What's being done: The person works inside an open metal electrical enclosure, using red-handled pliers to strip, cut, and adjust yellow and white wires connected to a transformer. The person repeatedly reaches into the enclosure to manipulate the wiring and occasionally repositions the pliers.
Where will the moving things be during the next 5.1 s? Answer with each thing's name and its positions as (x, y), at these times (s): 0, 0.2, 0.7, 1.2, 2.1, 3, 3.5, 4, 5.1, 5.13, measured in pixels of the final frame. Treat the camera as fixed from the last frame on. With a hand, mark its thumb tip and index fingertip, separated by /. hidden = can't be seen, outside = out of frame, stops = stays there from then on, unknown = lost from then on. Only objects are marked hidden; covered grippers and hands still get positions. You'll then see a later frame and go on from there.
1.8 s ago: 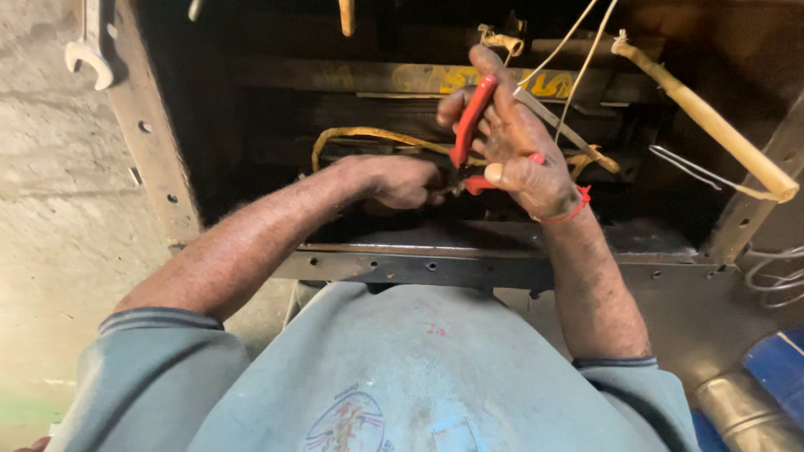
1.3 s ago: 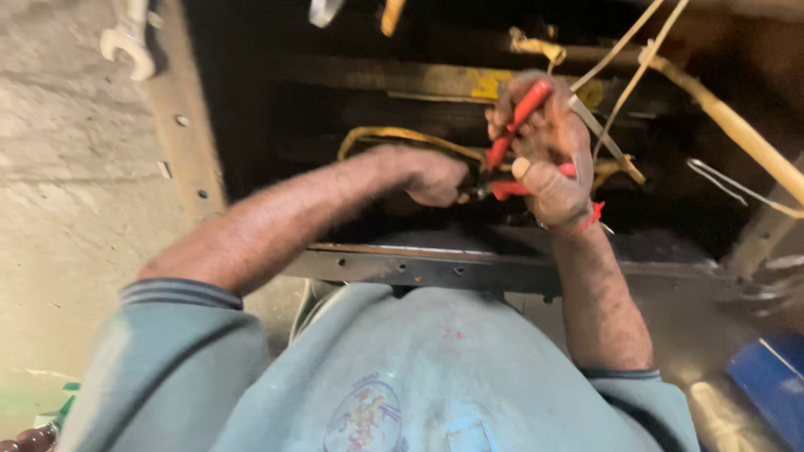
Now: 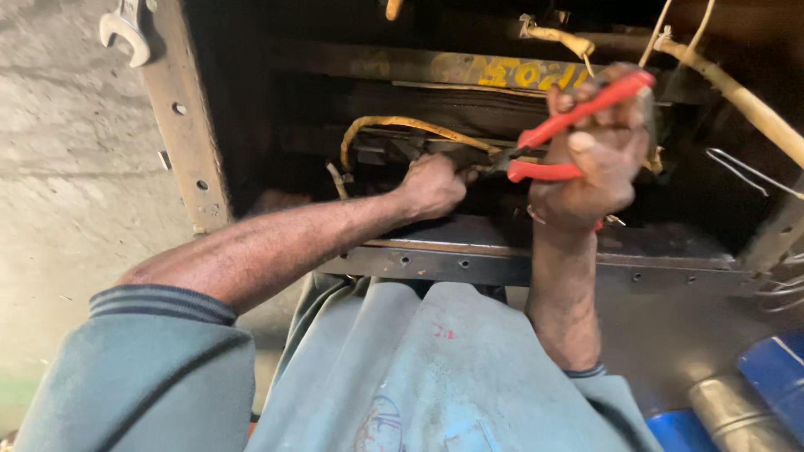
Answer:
red-handled pliers: (553, 147) (578, 137) (529, 166) (484, 150) (417, 110) (500, 115) (647, 329) (633, 410) (566, 327) (568, 331)
short paper-wrapped wire lead: (470, 175) (486, 153) (470, 184) (454, 184) (448, 184) (469, 185) (454, 176) stops
left hand: (475, 171)/(478, 162) (486, 160)/(492, 151) (435, 191)/(444, 189) (433, 198)/(432, 188) (435, 191)/(457, 175) (422, 200)/(423, 200) (435, 191)/(430, 180) (425, 242)/(415, 201) (452, 320)/(447, 296) (456, 317)/(452, 292)
right hand: (589, 144)/(621, 74) (616, 142)/(652, 89) (528, 195)/(542, 124) (491, 175)/(480, 111) (402, 143)/(402, 104) (513, 175)/(524, 19) (698, 415)/outside outside/(756, 423) (605, 304)/(587, 294) (608, 308)/(590, 298)

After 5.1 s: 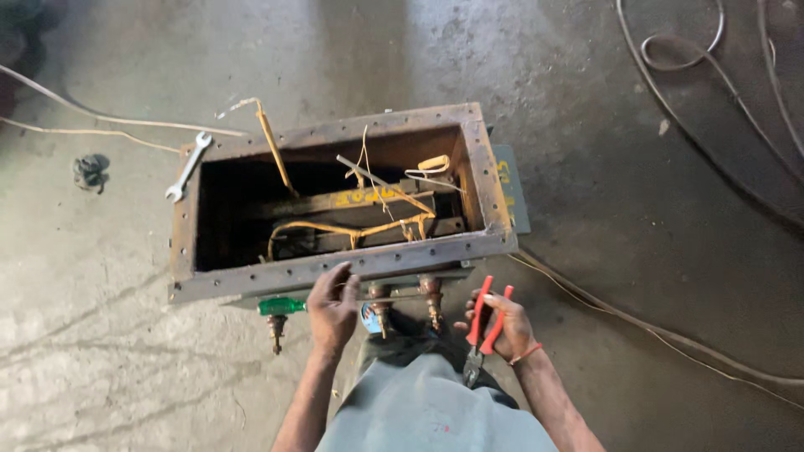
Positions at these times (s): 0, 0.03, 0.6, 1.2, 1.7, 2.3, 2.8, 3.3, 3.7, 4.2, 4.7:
red-handled pliers: (484, 330) (485, 331) (478, 262) (375, 185) (372, 180) (342, 193) (393, 174) (361, 188) (369, 170) (466, 188) (521, 251)
short paper-wrapped wire lead with bare tip: (408, 232) (408, 232) (408, 232) (425, 229) (430, 230) (447, 233) (460, 235) (429, 228) (427, 227) (439, 251) (426, 255)
left hand: (353, 277)/(347, 264) (356, 277)/(350, 263) (397, 249)/(401, 234) (450, 250)/(460, 240) (462, 244)/(466, 238) (456, 237)/(458, 234) (459, 243)/(466, 232) (455, 242)/(466, 234) (451, 238)/(457, 234) (434, 265)/(440, 237) (411, 265)/(422, 261)
right hand: (490, 295)/(477, 295) (492, 296)/(479, 295) (532, 276)/(526, 242) (431, 204)/(437, 157) (422, 181)/(426, 159) (400, 211)/(397, 190) (446, 177)/(474, 118) (425, 206)/(435, 153) (416, 172)/(420, 133) (544, 215)/(542, 168) (543, 264)/(526, 257)

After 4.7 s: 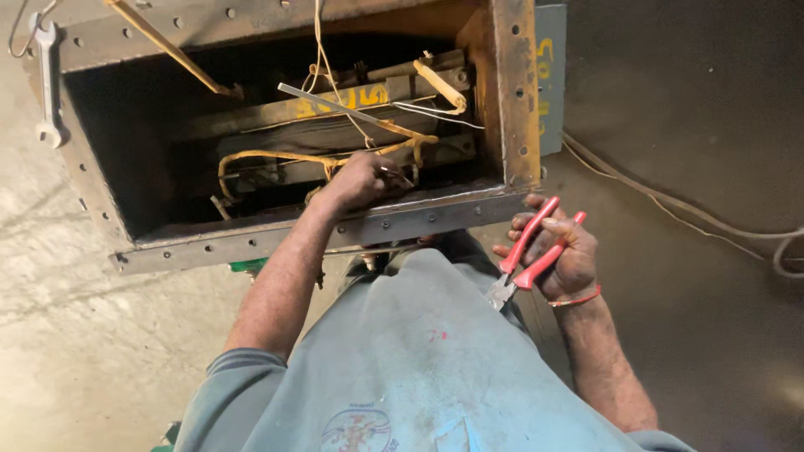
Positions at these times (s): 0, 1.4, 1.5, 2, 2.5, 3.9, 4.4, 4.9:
red-handled pliers: (528, 254) (493, 19) (504, 16) (525, 6) stops
short paper-wrapped wire lead with bare tip: (402, 178) (404, 192) (404, 192) (406, 193) (407, 179) (401, 176) (416, 178) (426, 190)
left hand: (384, 185)/(399, 176) (346, 289)/(319, 256) (362, 249)/(335, 216) (412, 200)/(406, 188) (368, 177)/(363, 177) (390, 155)/(382, 154) (391, 171)/(391, 165) (390, 197)/(393, 196)
right hand: (554, 220)/(534, 199) (489, 29)/outside (487, 26)/outside (527, 85)/(578, 26) (517, 191)/(553, 158) (476, 187)/(471, 179) (443, 192)/(441, 183) (454, 196)/(453, 187)

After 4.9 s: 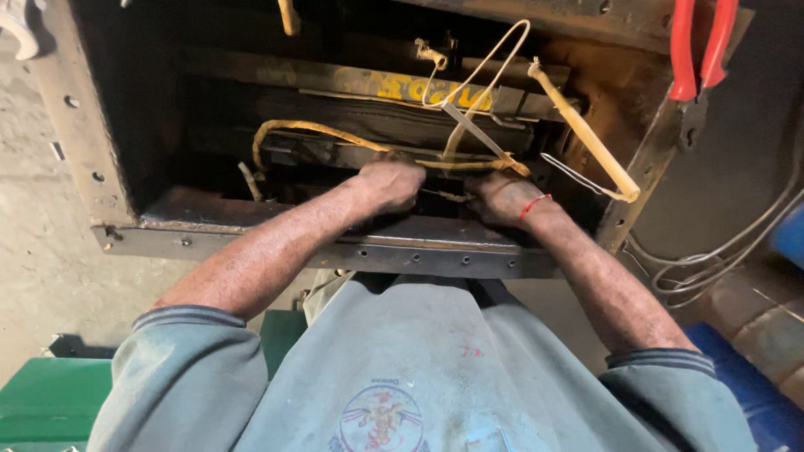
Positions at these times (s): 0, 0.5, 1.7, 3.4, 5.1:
red-handled pliers: (697, 63) (697, 63) (697, 63) (664, 40) (548, 310)
thin cream looped wire: (502, 65) (502, 65) (502, 65) (502, 65) (462, 24)
left hand: (408, 192)/(408, 189) (407, 203)/(408, 200) (423, 190)/(422, 185) (506, 165)/(488, 136) outside
right hand: (475, 208)/(472, 194) (480, 202)/(474, 190) (471, 197)/(479, 189) (650, 49)/(690, 19) (531, 302)/(562, 282)

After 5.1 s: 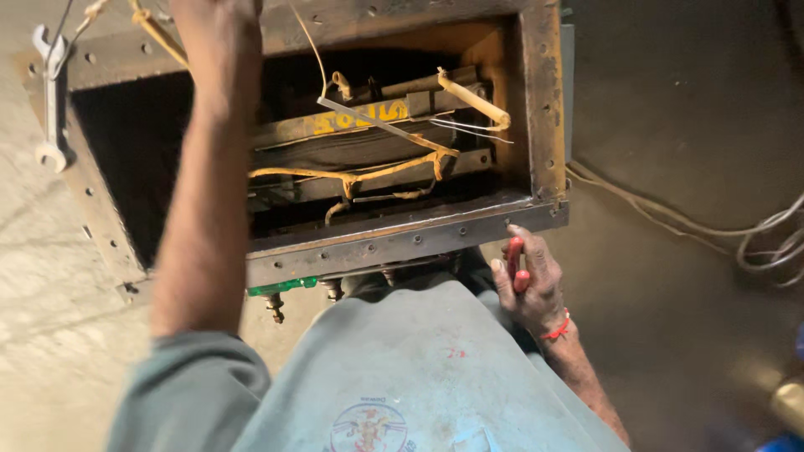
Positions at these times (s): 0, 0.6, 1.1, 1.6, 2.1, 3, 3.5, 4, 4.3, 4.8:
red-handled pliers: (518, 264) (513, 273) (520, 280) (532, 259) (414, 255) (432, 162) (418, 167) (420, 160) (405, 143) (412, 143)
thick yellow-sleeved lead with white wire end: (474, 99) (454, 85) (384, 19) (422, 60) stops
thin cream looped wire: (308, 38) (314, 97) stops
flat metal strip lead with yellow wrapping: (387, 127) (387, 127) (387, 127) (387, 127) (371, 137) (507, 156) stops
short paper-wrapped wire lead: (335, 210) hidden hidden (321, 221) hidden hidden hidden hidden hidden hidden
short paper-wrapped wire lead with bare tip: (408, 195) (408, 195) (408, 195) (408, 195) (408, 195) (376, 184) (397, 199) (399, 203) (405, 205) (424, 206)
left hand: outside (437, 94)/(436, 60) (424, 43)/(403, 42) (316, 207)/(311, 198) (358, 154)/(348, 111) (370, 192)/(362, 177) (374, 223)/(373, 223) (387, 227)/(380, 228) (386, 227)/(383, 229) (384, 220)/(378, 219)
right hand: (499, 260)/(514, 228) (494, 269)/(504, 240) (497, 277)/(509, 245) (531, 259)/(524, 230) (412, 241)/(390, 228) (441, 179)/(442, 126) (424, 186)/(430, 122) (426, 154)/(425, 130) (406, 135)/(402, 117) (396, 123)/(394, 123)

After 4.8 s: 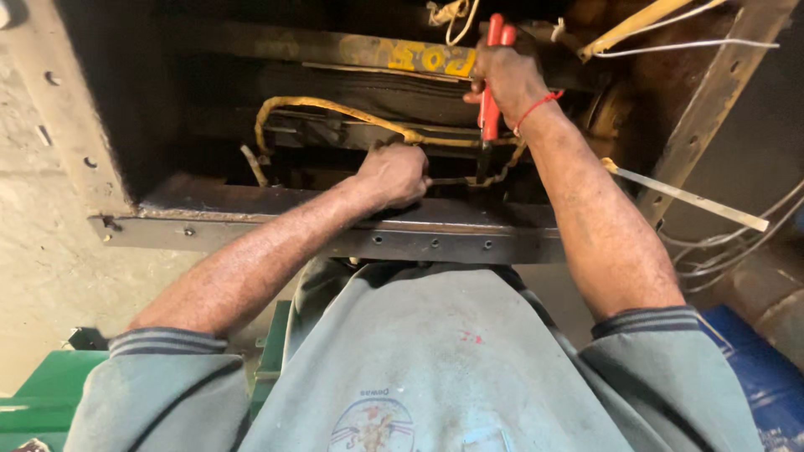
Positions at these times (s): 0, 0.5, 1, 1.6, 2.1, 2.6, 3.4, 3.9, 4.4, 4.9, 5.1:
red-handled pliers: (491, 100) (500, 112) (456, 113) (453, 112) (450, 107) (453, 108) (475, 111) (471, 112) (462, 111) (455, 108) (448, 100)
short paper-wrapped wire lead: hidden hidden (413, 188) (413, 187) (391, 180) hidden hidden hidden hidden hidden hidden
left hand: (427, 184)/(417, 178) (431, 154)/(432, 125) (438, 162)/(447, 150) (435, 164)/(444, 156) (450, 156)/(443, 152) (479, 124)/(468, 129) (478, 159)/(482, 103) (484, 166)/(466, 92) (479, 162)/(432, 77) (475, 163)/(449, 87) (447, 153)/(460, 128)
right hand: (475, 64)/(469, 60) (518, 132)/outside (464, 81)/(455, 37) (454, 81)/(456, 50) (462, 75)/(442, 55) (458, 78)/(435, 65) (459, 75)/(469, 50) (473, 80)/(463, 39) (475, 82)/(451, 36) (458, 57)/(439, 20) (453, 54)/(442, 9)

